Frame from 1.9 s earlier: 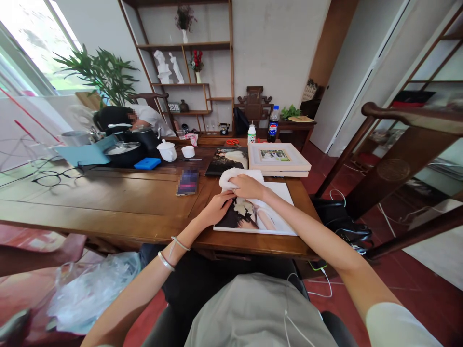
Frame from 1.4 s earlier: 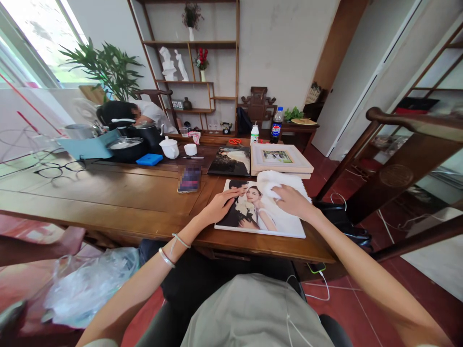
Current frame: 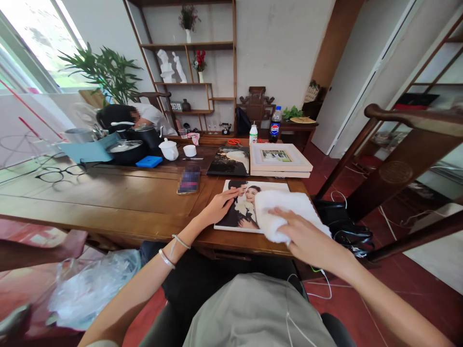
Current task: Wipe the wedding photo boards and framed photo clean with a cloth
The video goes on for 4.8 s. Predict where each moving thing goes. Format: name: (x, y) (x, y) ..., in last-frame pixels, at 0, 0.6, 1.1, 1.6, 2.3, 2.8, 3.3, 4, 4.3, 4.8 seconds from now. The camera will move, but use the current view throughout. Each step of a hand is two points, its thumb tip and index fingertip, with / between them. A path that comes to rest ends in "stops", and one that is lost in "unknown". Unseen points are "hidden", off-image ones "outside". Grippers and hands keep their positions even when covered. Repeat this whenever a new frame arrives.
white cloth: (288, 214) (278, 185) (277, 224) (269, 182) (257, 195) (250, 219) (249, 179) (270, 208) (266, 210) (349, 206)
white wedding photo board with yellow stand: (260, 206) (260, 206) (260, 206) (260, 206) (260, 206) (260, 206) (257, 207) (257, 209) (256, 208) (300, 173)
left hand: (235, 199)/(244, 193) (235, 199)/(244, 192) (234, 199)/(244, 192) (235, 198)/(244, 193) (234, 199)/(243, 193) (235, 201)/(244, 193) (223, 189)/(226, 183) (215, 185)/(214, 185) (210, 182)/(214, 179) (230, 194)/(226, 185)
right hand: (295, 241)/(277, 241) (276, 196)/(269, 196) (289, 257)/(269, 257) (264, 195)/(258, 193) (247, 216)/(245, 209) (238, 244)/(233, 239) (248, 195)/(240, 194) (264, 239)/(263, 236) (257, 233)/(251, 237) (307, 190)/(328, 180)

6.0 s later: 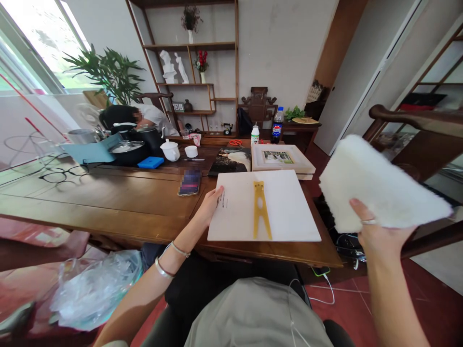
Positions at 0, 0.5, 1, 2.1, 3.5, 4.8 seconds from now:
white cloth: (375, 187) (297, 208) (294, 209) (288, 191) (290, 212) (280, 213)
left hand: (226, 186)/(227, 191) (231, 186)/(234, 192) (236, 203)/(227, 196) (233, 198)/(238, 190) stops
right hand: (350, 203)/(375, 189) (307, 233)/(296, 236) (301, 234)/(288, 235) (276, 205)/(273, 202) (285, 232)/(278, 233) (273, 238)/(260, 231)

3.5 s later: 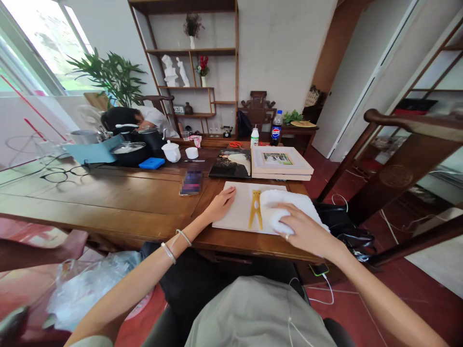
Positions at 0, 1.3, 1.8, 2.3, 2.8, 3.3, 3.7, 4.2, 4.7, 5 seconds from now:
white cloth: (289, 210) (279, 211) (272, 195) (258, 207) (250, 219) (255, 204) (247, 181) (243, 181) (290, 191) (291, 216)
right hand: (285, 229)/(278, 230) (272, 235)/(260, 229) (265, 212)/(253, 205) (256, 228)/(247, 222) (230, 243)/(228, 235) (244, 223)/(237, 218) (261, 193)/(246, 191) (249, 190)/(238, 188) (296, 204)/(281, 204) (297, 235)/(277, 238)

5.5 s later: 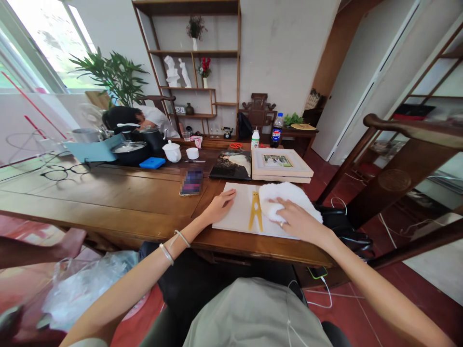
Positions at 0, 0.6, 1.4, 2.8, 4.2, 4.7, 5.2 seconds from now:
white cloth: (287, 202) (286, 193) (281, 190) (275, 196) (266, 205) (252, 221) (255, 186)
right hand: (282, 222)/(276, 222) (272, 207)/(272, 206) (264, 198)/(267, 199) (264, 208)/(264, 207) (259, 225)/(250, 218) (233, 247)/(230, 234) (245, 194)/(241, 193)

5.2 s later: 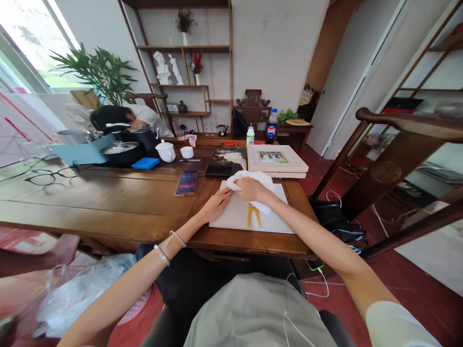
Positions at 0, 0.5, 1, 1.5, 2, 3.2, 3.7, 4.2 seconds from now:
white cloth: (250, 183) (258, 184) (287, 210) (281, 191) (283, 198) (278, 188) (282, 212) (273, 210)
right hand: (241, 191)/(237, 190) (252, 182)/(249, 184) (287, 230)/(273, 229) (273, 204)/(269, 202) (275, 214)/(273, 213) (265, 199)/(266, 196) (269, 218)/(267, 219) (268, 233)/(255, 228)

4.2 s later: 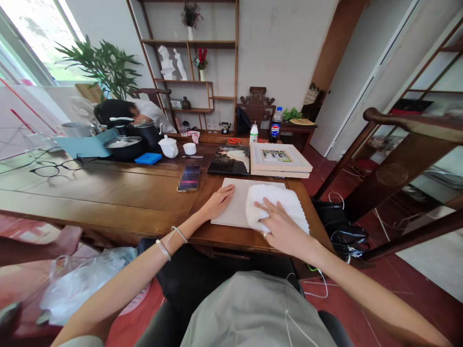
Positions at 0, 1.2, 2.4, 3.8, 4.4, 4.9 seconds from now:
white cloth: (276, 209) (265, 187) (255, 215) (248, 183) (294, 223) (286, 189)
right hand: (270, 232)/(257, 227) (257, 199)/(247, 195) (243, 239)/(239, 233) (238, 185)/(235, 184) (303, 250)/(290, 257) (277, 202)/(273, 201)

